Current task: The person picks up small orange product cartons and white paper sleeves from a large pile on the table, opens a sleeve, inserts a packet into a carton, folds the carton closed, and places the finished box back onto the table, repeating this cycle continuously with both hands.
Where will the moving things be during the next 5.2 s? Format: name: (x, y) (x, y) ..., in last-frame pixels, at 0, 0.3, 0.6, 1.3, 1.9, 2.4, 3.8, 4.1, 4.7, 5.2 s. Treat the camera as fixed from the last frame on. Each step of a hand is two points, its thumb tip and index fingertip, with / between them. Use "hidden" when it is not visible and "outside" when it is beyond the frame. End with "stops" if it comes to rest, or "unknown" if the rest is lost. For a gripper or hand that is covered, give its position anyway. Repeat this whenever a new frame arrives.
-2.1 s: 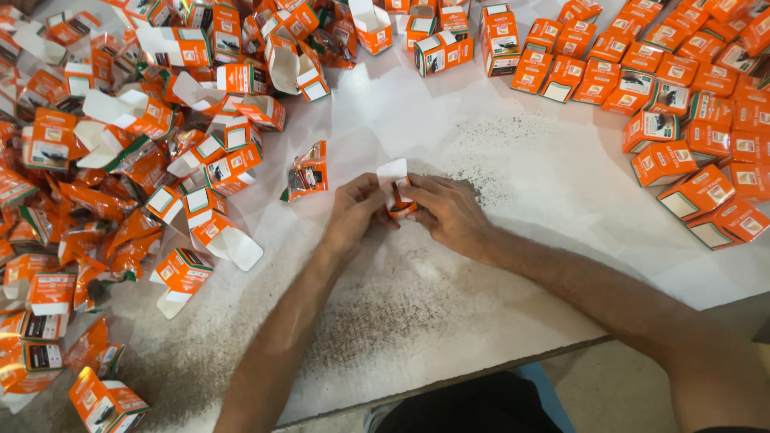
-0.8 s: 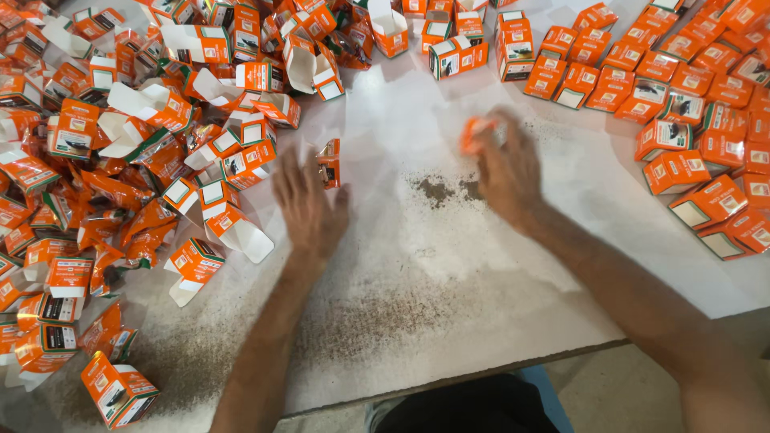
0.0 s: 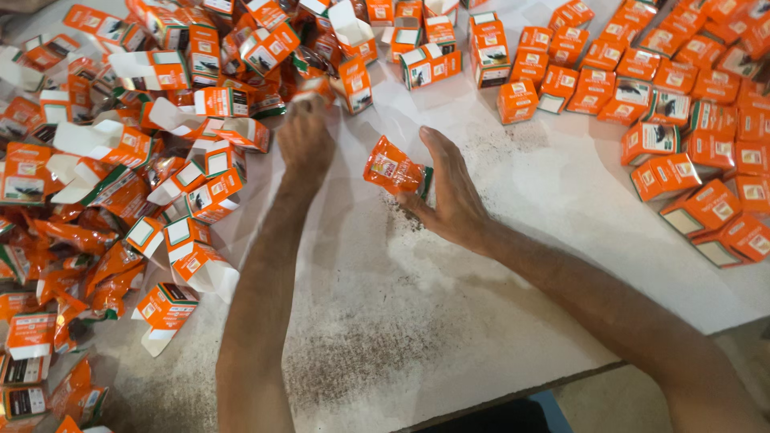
orange foil packet: (396, 170) (393, 169) (379, 209) (393, 202) (405, 210) (399, 202) hidden hidden hidden hidden
orange carton: (313, 95) (320, 97) (333, 92) (429, 180) (400, 199) (400, 203) (413, 210) (401, 206) (488, 87) (488, 87)
orange carton: (431, 66) (431, 66) (431, 66) (431, 66) (431, 66) (431, 66) (431, 66) (431, 66) (452, 92) (415, 170)
left hand: (319, 117)/(319, 98) (339, 93)/(333, 77) (333, 112)/(328, 78) (384, 217)/(399, 182) (407, 224)/(401, 195) (390, 190)/(382, 177) (407, 220)/(402, 212) (401, 227)/(403, 209) (444, 111)/(448, 77) (324, 88)/(309, 43)
right hand: (397, 197)/(426, 132) (399, 204)/(410, 150) (396, 224)/(392, 163) (424, 196)/(426, 155) (409, 227)/(403, 190) (407, 232)/(403, 181) (409, 222)/(418, 186) (406, 229)/(397, 176) (477, 130)/(464, 120) (417, 189)/(429, 151)

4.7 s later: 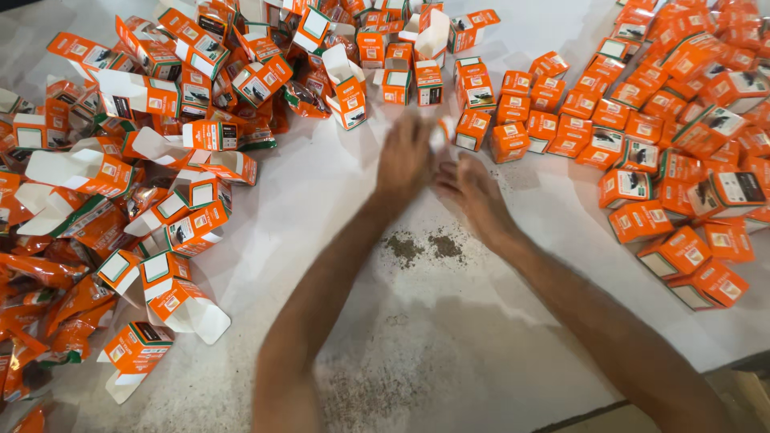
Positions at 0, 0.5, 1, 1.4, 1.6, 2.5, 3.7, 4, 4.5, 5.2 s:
orange carton: (439, 131) (403, 205) (386, 235) (401, 253) (384, 243) (375, 246) (387, 248) (382, 227) (510, 121) (512, 125)
orange foil packet: (308, 96) (309, 89) (339, 211) (386, 258) (382, 246) (369, 240) hidden hidden hidden hidden
left hand: (430, 147)/(435, 116) (313, 120)/(300, 77) (352, 233)/(340, 220) (375, 260)/(366, 254) (378, 256)/(373, 230) (374, 241)/(375, 220) (381, 261)/(376, 253) (360, 267)/(358, 248) (356, 262)/(351, 243) (358, 243)/(352, 224)
right hand: (462, 167)/(450, 157) (404, 223)/(416, 186) (391, 258)/(390, 220) (392, 264)/(382, 229) (382, 272)/(383, 232) (390, 261)/(377, 229) (379, 263)/(395, 223) (378, 245)/(377, 200) (501, 128)/(530, 90) (491, 50)/(487, 28)

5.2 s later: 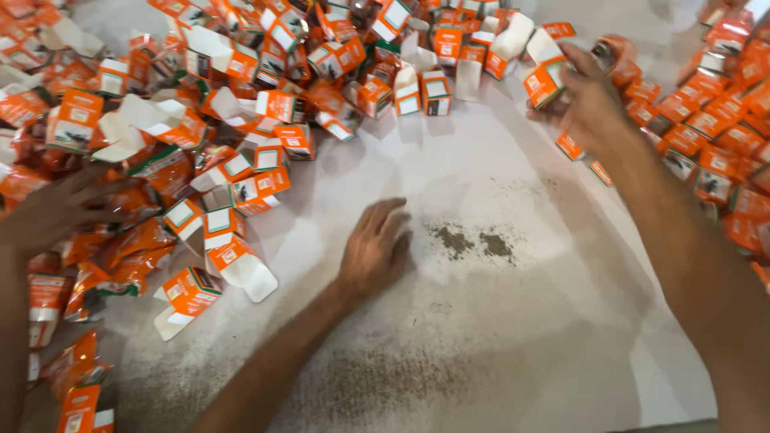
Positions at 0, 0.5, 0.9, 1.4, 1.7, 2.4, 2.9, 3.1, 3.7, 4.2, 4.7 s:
orange carton: (546, 79) (445, 194) (453, 192) (329, 344) (380, 209) (429, 268) (424, 270) (425, 270) (423, 261) stops
orange foil packet: hidden hidden hidden hidden hidden hidden (278, 211) (375, 280) (418, 260) (411, 255) (418, 258)
orange carton: hidden hidden hidden hidden hidden (384, 236) (420, 260) stops
left hand: (403, 233)/(402, 213) (365, 121)/(349, 70) (285, 107)/(269, 77) (282, 227)/(229, 201) (283, 167)/(268, 148) (339, 202)/(336, 181) (289, 219)/(285, 209) (385, 285)/(377, 282) (419, 263)/(424, 252) (419, 251)/(411, 235) (404, 244)/(405, 239)
right hand: (565, 63)/(563, 41) (460, 197)/(438, 192) (462, 199)/(448, 188) (341, 362)/(320, 320) (388, 236)/(387, 194) (427, 290)/(427, 247) (425, 290)/(430, 244) (426, 297)/(428, 253) (421, 292)/(428, 243) (428, 286)/(423, 252) (429, 283)/(426, 255)

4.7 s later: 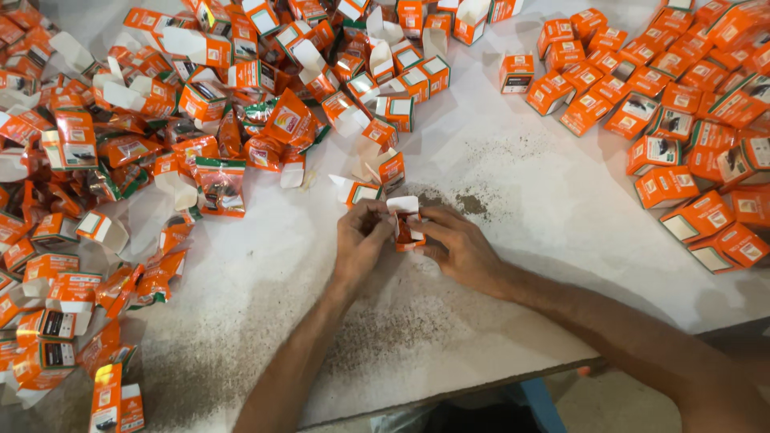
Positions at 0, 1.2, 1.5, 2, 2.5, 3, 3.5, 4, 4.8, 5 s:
orange carton: (407, 226) (463, 173) (518, 122) stops
orange carton: (360, 192) (360, 192) (403, 226) (402, 224) (406, 215) (401, 216) (404, 222) (400, 222) (411, 228) (412, 227)
orange foil packet: (291, 121) (291, 121) (291, 121) (301, 114) (402, 227) (398, 216) (405, 224) hidden hidden hidden
left hand: (392, 216)/(393, 211) (367, 215)/(347, 185) (410, 239)/(401, 222) (306, 131)/(319, 110) (405, 252)/(407, 232) (413, 227)/(410, 212) (402, 221)/(400, 212) (397, 220)/(399, 215) (407, 239)/(405, 220) (410, 247)/(405, 234)
right hand: (418, 250)/(412, 223) (467, 200)/(468, 165) (415, 255)/(408, 198) (411, 248)/(411, 207) (414, 254)/(413, 214) (412, 249)/(409, 205) (416, 250)/(409, 203) (425, 247)/(407, 213) (417, 245)/(423, 216) (415, 247)/(415, 219)

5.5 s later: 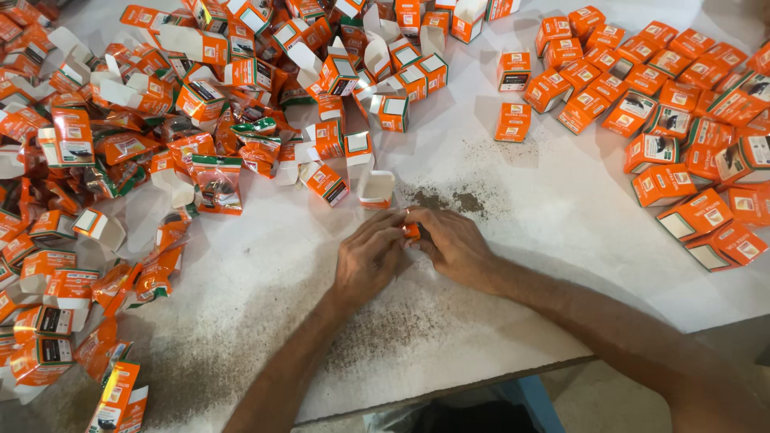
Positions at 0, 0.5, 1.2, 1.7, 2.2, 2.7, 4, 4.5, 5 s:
orange carton: (411, 229) (410, 221) (482, 107) stops
orange carton: (377, 189) (377, 189) (409, 225) (406, 237) (411, 237) (401, 233) (409, 234) (407, 231) (483, 135)
orange foil packet: (259, 158) (259, 158) (254, 158) (307, 221) (412, 245) (401, 235) hidden hidden hidden
orange carton: (326, 184) (326, 184) (326, 184) (326, 184) (326, 184) (326, 184) (326, 184) (326, 184) (382, 217)
left hand: (397, 243)/(399, 230) (406, 251)/(402, 231) (280, 155)/(263, 139) (329, 228)/(303, 223) (411, 264)/(407, 233) (401, 235)/(372, 205) (400, 252)/(402, 231) (409, 265)/(407, 235) (376, 244)/(380, 221)
right hand: (413, 246)/(410, 217) (422, 246)/(412, 231) (411, 250)/(410, 207) (418, 258)/(403, 224) (405, 271)/(400, 216) (415, 261)/(410, 216) (414, 252)/(419, 219) (420, 252)/(412, 234) (405, 258)/(411, 191)

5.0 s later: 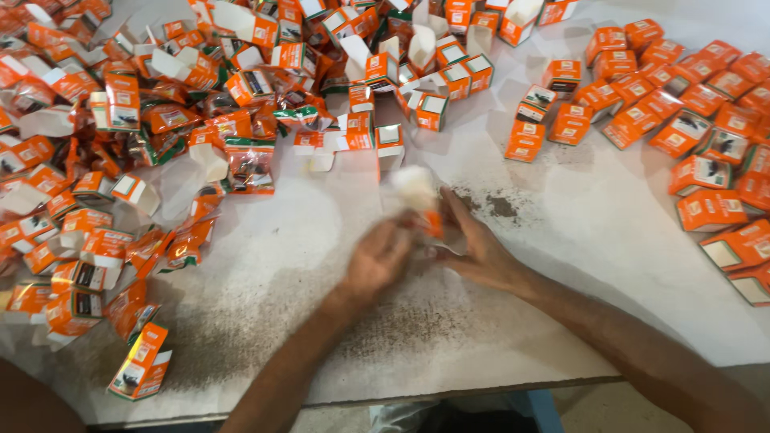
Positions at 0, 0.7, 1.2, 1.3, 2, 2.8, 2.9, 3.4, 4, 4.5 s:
orange carton: (423, 210) (430, 233) (431, 228) (431, 227) (426, 221) (435, 229) (433, 230) (434, 231) (426, 227) (525, 151)
orange foil packet: (250, 166) (343, 205) (441, 233) (444, 231) hidden hidden hidden hidden hidden hidden
orange carton: (389, 140) (389, 140) (389, 140) (389, 140) (389, 140) (389, 140) (389, 140) (389, 140) (389, 140) (410, 180)
left hand: (401, 239)/(409, 216) (346, 217)/(336, 202) (439, 256)/(435, 222) (436, 254)/(430, 226) (424, 214)/(415, 211) (429, 251)/(430, 224) (431, 253)/(427, 227) (429, 258)/(424, 245) (434, 265)/(432, 245) (414, 189)/(413, 163)
right hand: (431, 256)/(443, 190) (430, 258)/(436, 216) (428, 259)/(432, 218) (431, 261)/(430, 219) (433, 260)/(439, 207) (438, 248)/(451, 218) (436, 249)/(450, 217) (441, 251)/(436, 234) (439, 253)/(439, 243) (459, 219)/(473, 170)

